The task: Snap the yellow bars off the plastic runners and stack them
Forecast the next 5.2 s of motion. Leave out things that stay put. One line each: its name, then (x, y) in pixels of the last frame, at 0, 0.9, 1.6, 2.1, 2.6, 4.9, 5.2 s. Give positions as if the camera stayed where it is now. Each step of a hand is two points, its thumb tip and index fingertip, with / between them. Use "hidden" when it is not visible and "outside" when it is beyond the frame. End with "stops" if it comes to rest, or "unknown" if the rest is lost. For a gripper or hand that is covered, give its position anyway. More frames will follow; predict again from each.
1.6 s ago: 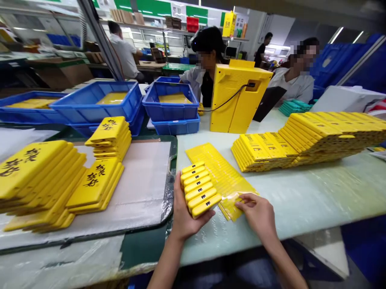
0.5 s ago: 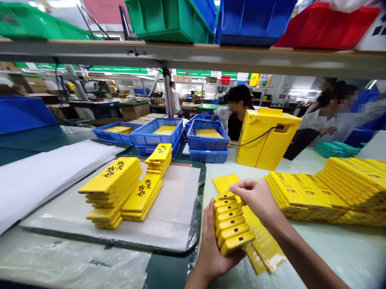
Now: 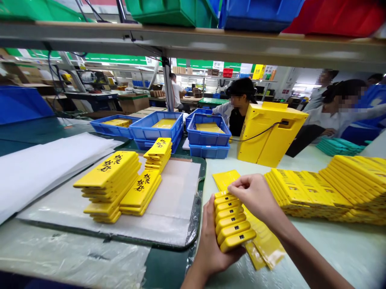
glossy yellow sticker sheet: (261, 233) (261, 233) (261, 233) (254, 204) (250, 202) (268, 228) (268, 228)
left hand: (244, 250)/(211, 198) (245, 252)/(211, 198) (242, 243)/(213, 195) (243, 241)/(213, 194) (241, 240)/(211, 196) (235, 240)/(203, 197) (242, 247)/(209, 198)
right hand: (231, 190)/(230, 195) (229, 192)/(230, 190) (237, 186)/(235, 188) (269, 232)/(266, 231) (265, 234)/(264, 232) (246, 191)/(246, 196) (237, 193)/(238, 197)

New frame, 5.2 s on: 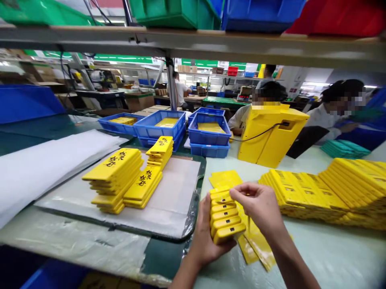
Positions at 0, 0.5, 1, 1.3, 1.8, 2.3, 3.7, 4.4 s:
glossy yellow sticker sheet: (253, 229) (253, 229) (253, 229) (253, 229) (253, 229) (253, 229) (253, 229) (247, 207)
right hand: (229, 193)/(230, 197) (225, 197)/(225, 200) (235, 196)/(236, 194) (245, 191)/(247, 191) (232, 205)/(229, 205) (231, 206)/(228, 208) (227, 189)/(226, 186) (262, 226)/(258, 226)

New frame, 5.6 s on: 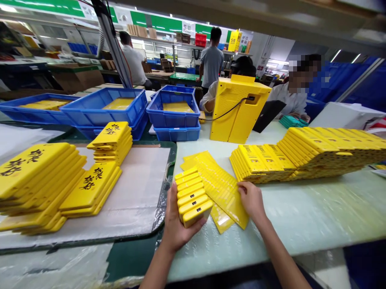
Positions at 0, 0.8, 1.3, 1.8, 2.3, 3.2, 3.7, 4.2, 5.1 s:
glossy yellow sticker sheet: (221, 186) (223, 195) (222, 195) (222, 196) (222, 196) (197, 227) stops
left hand: (202, 217)/(172, 184) (203, 216)/(171, 185) (202, 218)/(169, 187) (204, 218)/(172, 185) (205, 219)/(172, 185) (210, 225)/(172, 188) stops
right hand: (243, 189)/(236, 185) (237, 194)/(236, 198) (236, 196)/(237, 199) (236, 195)/(237, 192) (237, 195)/(237, 192) (195, 191)/(203, 196) (195, 195)/(203, 205) (216, 193)/(217, 179) (198, 202)/(206, 197)

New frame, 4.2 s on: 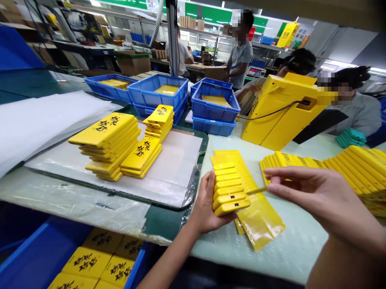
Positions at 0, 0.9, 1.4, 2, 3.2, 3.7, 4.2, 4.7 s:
right hand: (260, 189)/(258, 176) (240, 191)/(246, 189) (233, 197)/(241, 194) (231, 194)/(239, 193) (244, 190)/(245, 179) (237, 193)/(241, 187) (236, 194)/(236, 179) (237, 193)/(238, 167)

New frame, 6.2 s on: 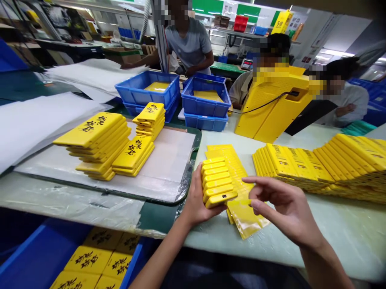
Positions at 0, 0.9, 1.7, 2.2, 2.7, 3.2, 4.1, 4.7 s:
right hand: (249, 201)/(246, 187) (223, 194)/(222, 183) (240, 174)/(243, 179) (240, 168)/(240, 174) (237, 162)/(238, 168) (234, 160)/(234, 166) (217, 162)/(218, 167) (232, 153)/(230, 158)

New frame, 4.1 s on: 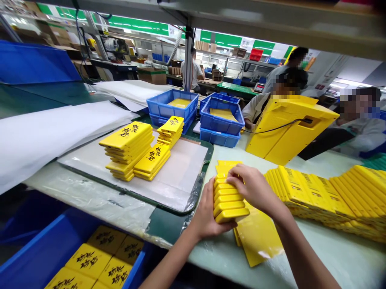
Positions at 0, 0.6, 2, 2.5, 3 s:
stack of yellow bars: (229, 200) (228, 197) hidden (222, 191) (223, 194)
right hand: (230, 177)/(231, 182) (245, 170)/(243, 174) unknown

